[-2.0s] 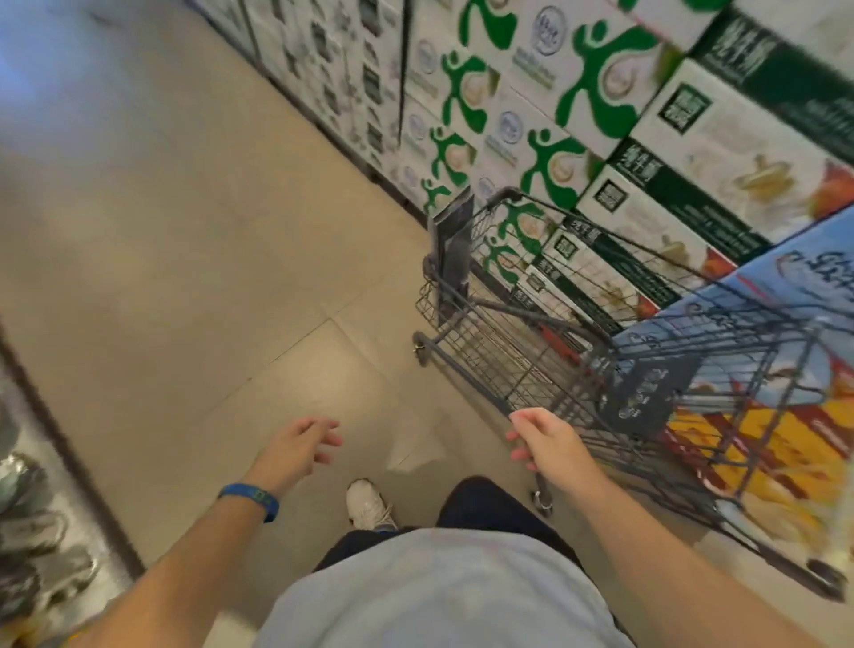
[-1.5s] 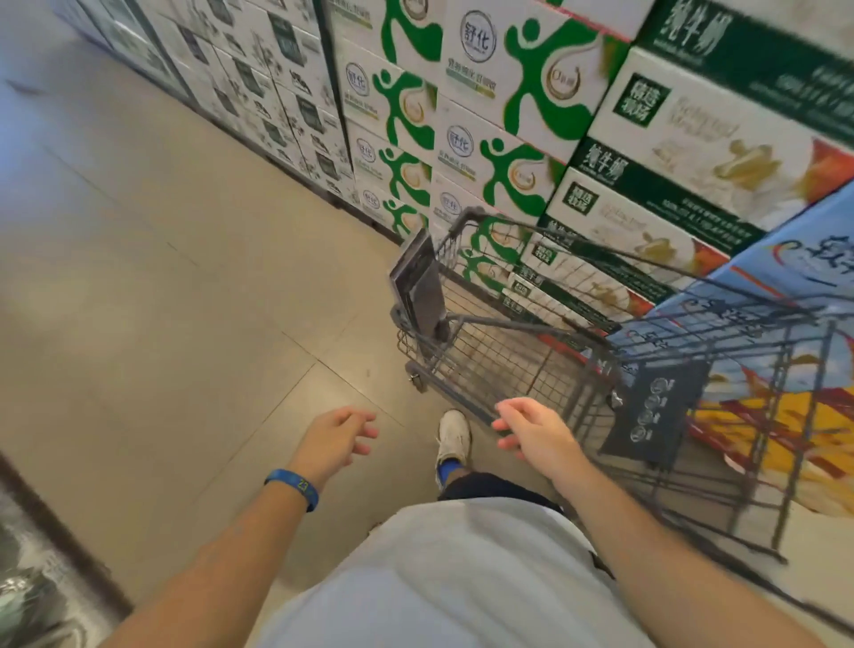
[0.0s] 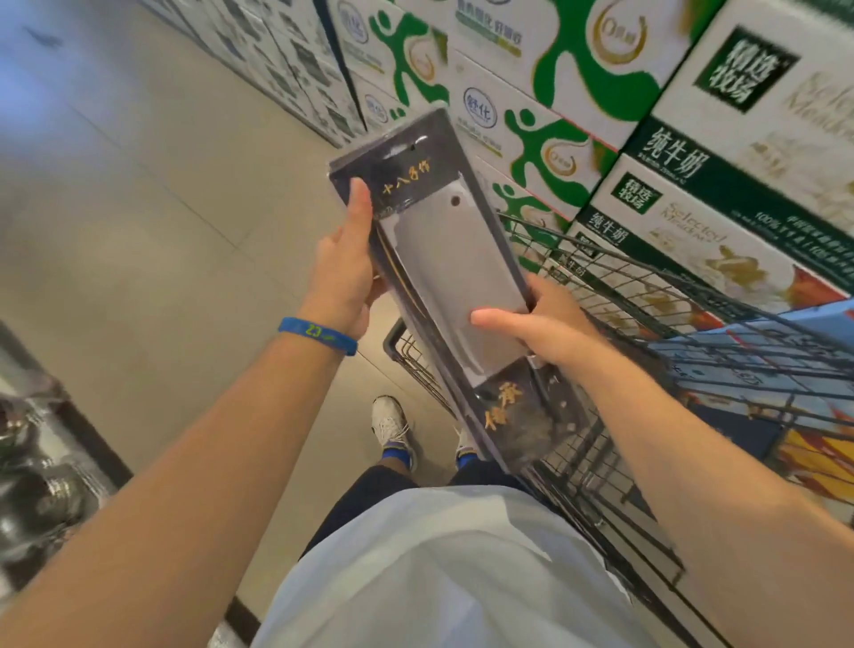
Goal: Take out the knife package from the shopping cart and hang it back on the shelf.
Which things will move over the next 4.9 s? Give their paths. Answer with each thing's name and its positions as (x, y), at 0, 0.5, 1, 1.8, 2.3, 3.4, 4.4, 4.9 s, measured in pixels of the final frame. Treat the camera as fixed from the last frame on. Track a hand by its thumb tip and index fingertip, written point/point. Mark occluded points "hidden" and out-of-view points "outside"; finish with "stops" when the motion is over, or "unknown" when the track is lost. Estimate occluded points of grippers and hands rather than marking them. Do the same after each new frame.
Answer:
black-handled cleaver package with gold lettering: (454, 287) (525, 303) (675, 355) hidden hidden hidden hidden hidden
black-handled cleaver package with gold lettering: hidden (384, 314) (452, 286) outside hidden hidden hidden hidden
left hand: (361, 184)/(401, 215) (375, 273)/(375, 300) (455, 210)/(441, 240) unknown
right hand: (465, 322)/(479, 282) (519, 308)/(537, 293) (729, 344)/(724, 343) unknown

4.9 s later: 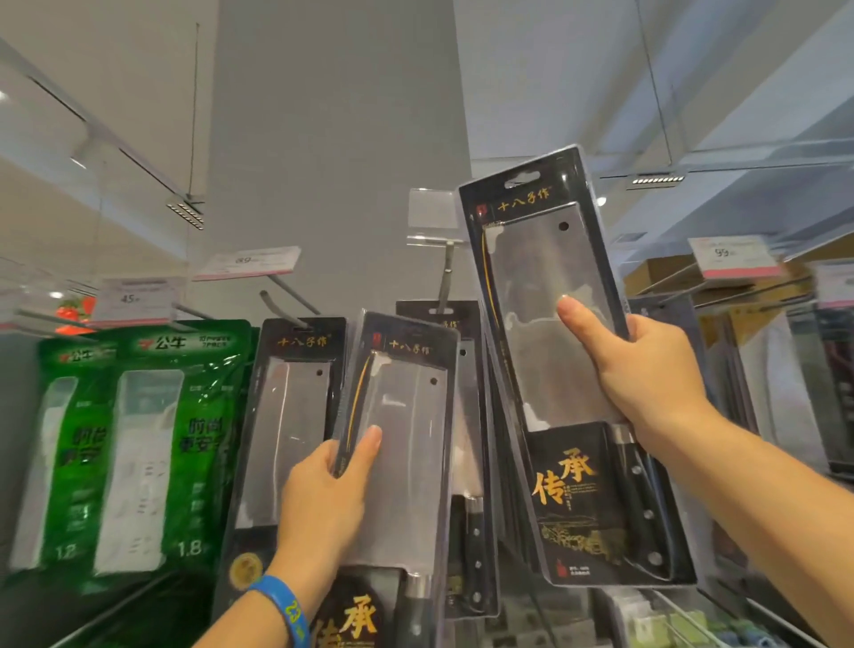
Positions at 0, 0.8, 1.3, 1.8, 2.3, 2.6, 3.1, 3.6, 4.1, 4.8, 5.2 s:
black-handled cleaver package with gold lettering: (571, 367) (582, 378) (587, 376) (583, 382) (564, 388) (577, 384) (586, 406) (575, 409) (576, 416) (569, 438) (550, 444)
black-handled cleaver package with gold lettering: (390, 494) (405, 493) (434, 460) (416, 457) (418, 469) (432, 467) (421, 477) (425, 465) (418, 468) (426, 469) (406, 531)
left hand: (380, 424)/(358, 479) (388, 424)/(347, 477) (411, 390)/(381, 431) (386, 390)/(370, 437) (390, 392)/(363, 435) (418, 395)/(385, 434) (388, 390)/(363, 443) (402, 381)/(376, 422) (403, 370)/(384, 407) (415, 396)/(381, 418) (426, 316)/(376, 283)
right hand: (568, 302)/(590, 324) (575, 299)/(584, 325) (582, 298)/(592, 321) (577, 307)/(585, 325) (563, 306)/(570, 333) (576, 300)/(582, 326) (573, 330)/(582, 361) (572, 329)/(580, 351) (576, 334)/(583, 379) (568, 355)/(587, 391) (561, 373)/(566, 421)

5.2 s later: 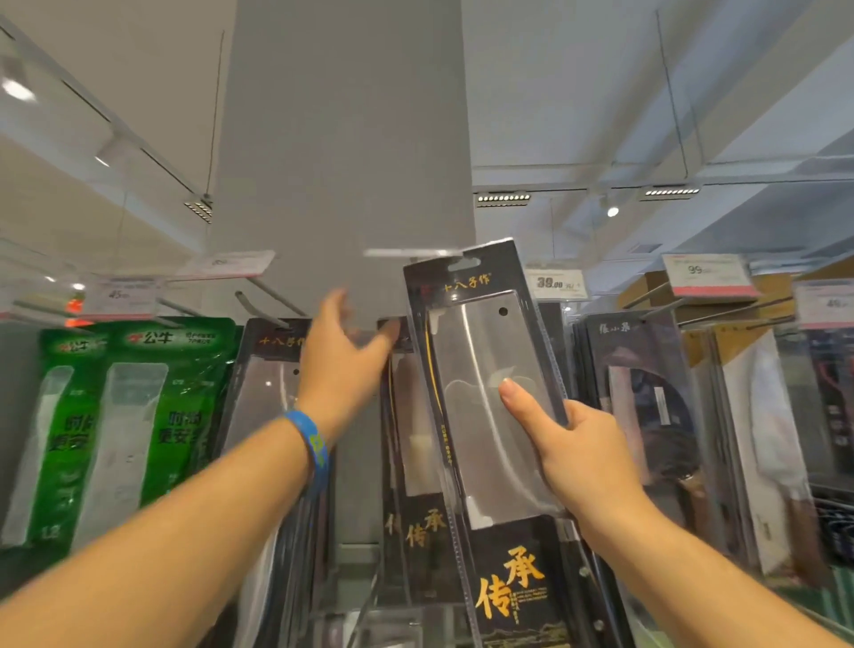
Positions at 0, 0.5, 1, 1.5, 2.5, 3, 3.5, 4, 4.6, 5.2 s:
black-handled cleaver package with gold lettering: (500, 454) (416, 474) (417, 476) (434, 458) (426, 486) (418, 480) (414, 464) (417, 465) (423, 473) (426, 449)
clear price tag holder marked 79.00: (411, 253) (411, 241) (404, 249) (397, 242) (412, 245) (413, 247) (411, 237) (412, 239) (413, 264) (413, 266)
left hand: (393, 323)/(348, 289) (408, 242)/(394, 250) (407, 242)/(392, 257) (404, 238)/(388, 257) (409, 240)/(398, 255) (412, 242)/(402, 253) (408, 235)/(397, 251) (407, 239)/(395, 255) (398, 276)/(405, 255) (346, 541)/(360, 518)
right hand: (510, 385)/(523, 432) (410, 427)/(420, 456) (414, 427)/(446, 457) (427, 408)/(452, 429) (438, 394)/(444, 435) (433, 401)/(449, 428) (422, 411)/(437, 440) (425, 407)/(455, 426) (434, 436)/(443, 474) (471, 541)/(483, 511)

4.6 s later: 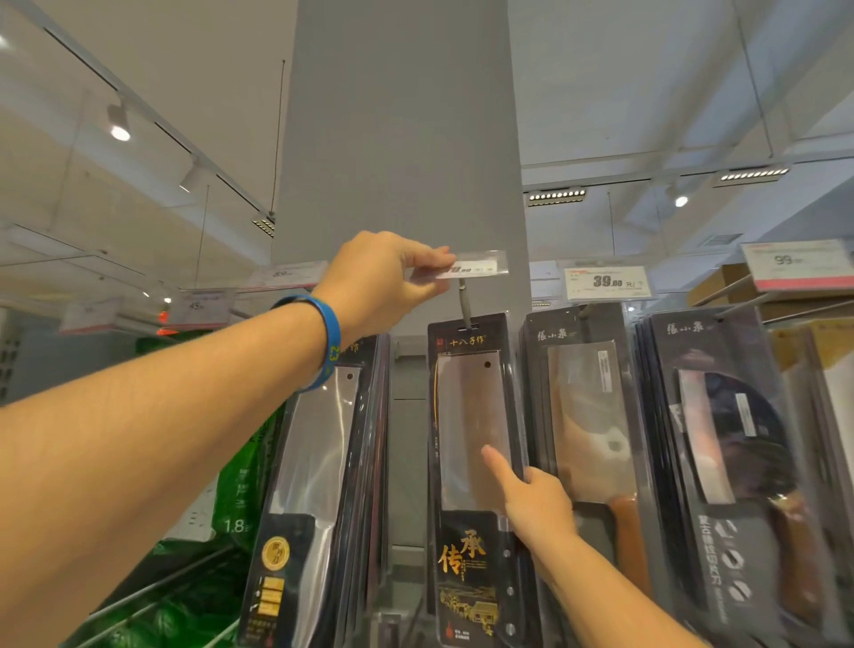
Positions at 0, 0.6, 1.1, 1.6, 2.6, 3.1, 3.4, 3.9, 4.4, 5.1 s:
black-handled cleaver package with gold lettering: (476, 478) (480, 454) (469, 435) stops
bunch of steel-handled cleaver packages: (320, 488) (320, 488) (320, 488) (320, 479) (333, 441) (325, 451) (325, 448) (322, 440) (323, 439) (329, 437)
left hand: (447, 278)/(453, 258) (399, 542)/(413, 520) (317, 539)/(298, 500) (319, 455)/(274, 435) (314, 416)/(280, 416) (233, 387)/(280, 427) (233, 381)/(283, 420) (210, 376)/(270, 406) (226, 368)/(276, 404) (238, 364)/(291, 406)
right hand: (487, 441)/(498, 480) (528, 552)/(541, 522) (394, 551)/(391, 556) (341, 452)/(365, 434) (329, 392)/(338, 366) (366, 406)/(373, 393) (357, 410)/(361, 399) (355, 411)/(359, 404) (351, 403)/(350, 376) (377, 391)/(382, 364)

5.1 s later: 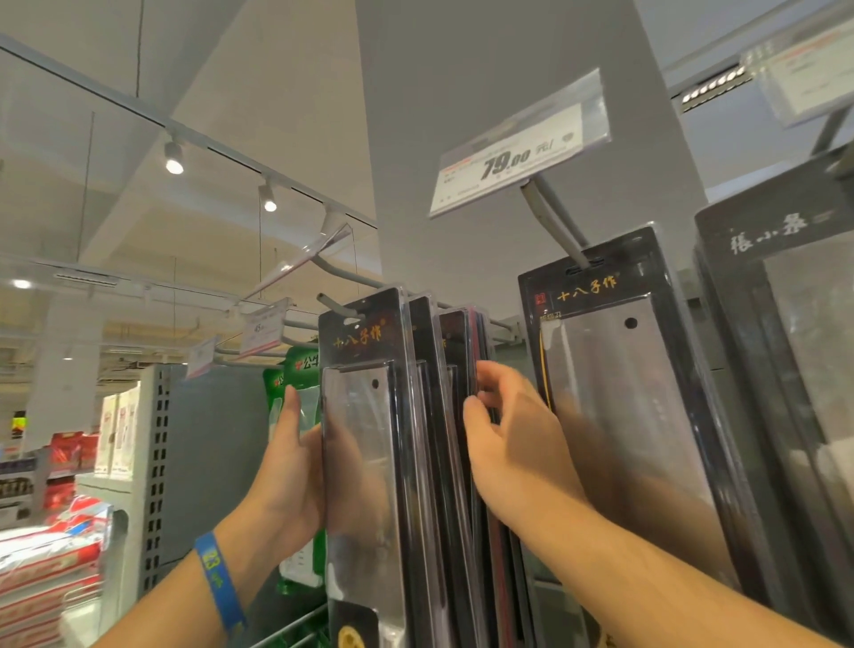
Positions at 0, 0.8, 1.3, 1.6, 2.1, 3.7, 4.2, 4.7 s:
left hand: (292, 387)/(357, 430) (277, 382)/(372, 422) (285, 397)/(356, 428) (288, 393)/(368, 420) (308, 379)/(371, 412) unknown
right hand: (464, 395)/(469, 356) (451, 423)/(445, 398) (438, 415)/(419, 395) (464, 398)/(447, 381) (465, 404)/(478, 384) (491, 381)/(496, 365) (485, 365)/(502, 351) (461, 376)/(491, 353)

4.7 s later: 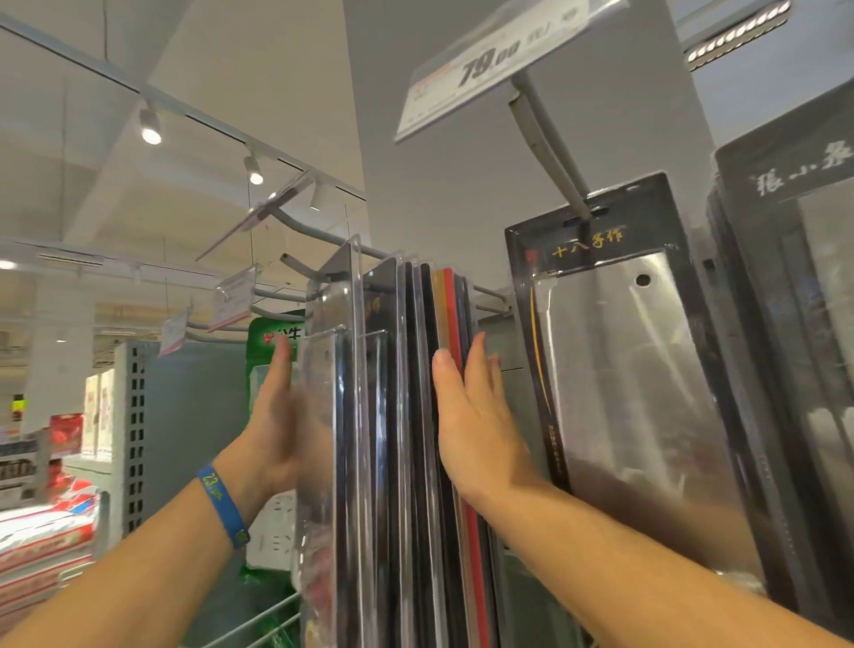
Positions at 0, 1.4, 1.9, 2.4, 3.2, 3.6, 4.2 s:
black-handled cleaver package with gold lettering: (640, 408) (640, 408) (640, 408) (623, 459) (597, 471) (566, 454) (551, 445)
bunch of steel-handled cleaver packages: (374, 454) (380, 479) (377, 506) (379, 450) stops
left hand: (284, 330)/(361, 359) (417, 353)/(317, 279) (364, 344)/(297, 293) (516, 361)/(483, 324) (573, 359)/(577, 374) (548, 372)/(563, 376) (486, 338)/(542, 353)
right hand: (445, 345)/(481, 320) (412, 351)/(409, 328) (457, 361)/(457, 341) (616, 375)/(652, 300) (622, 386)/(724, 270) (628, 394)/(731, 251) (765, 343)/(752, 244)

